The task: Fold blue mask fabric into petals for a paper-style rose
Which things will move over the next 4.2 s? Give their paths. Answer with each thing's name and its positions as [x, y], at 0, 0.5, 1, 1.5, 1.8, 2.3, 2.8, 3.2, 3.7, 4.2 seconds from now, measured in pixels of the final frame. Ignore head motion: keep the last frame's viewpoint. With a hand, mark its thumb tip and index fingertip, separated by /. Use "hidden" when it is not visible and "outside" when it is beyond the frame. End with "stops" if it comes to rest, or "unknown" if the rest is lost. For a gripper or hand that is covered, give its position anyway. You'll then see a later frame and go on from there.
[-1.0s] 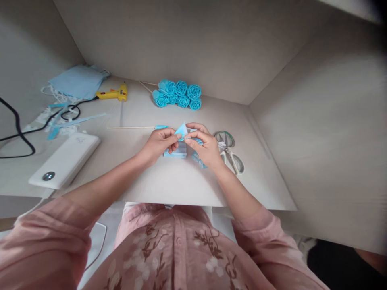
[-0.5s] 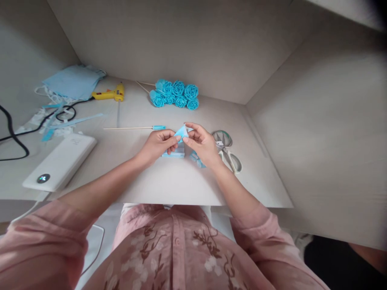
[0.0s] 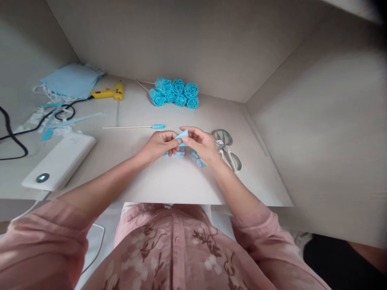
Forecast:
left hand: [187, 141]/[178, 147] [188, 146]/[177, 150] [186, 140]/[178, 144] [184, 139]/[178, 142] [184, 138]/[177, 141] [185, 139]/[177, 144] [186, 145]/[177, 150] [185, 140]/[177, 145] [183, 136]/[177, 139] [181, 133]/[175, 140]
right hand: [182, 138]/[180, 131] [182, 138]/[183, 138] [186, 138]/[177, 139] [189, 134]/[182, 127] [187, 132]/[180, 130] [183, 138]/[180, 129] [183, 137]/[190, 144] [186, 132]/[185, 140] [182, 138]/[185, 139] [181, 139]/[181, 136]

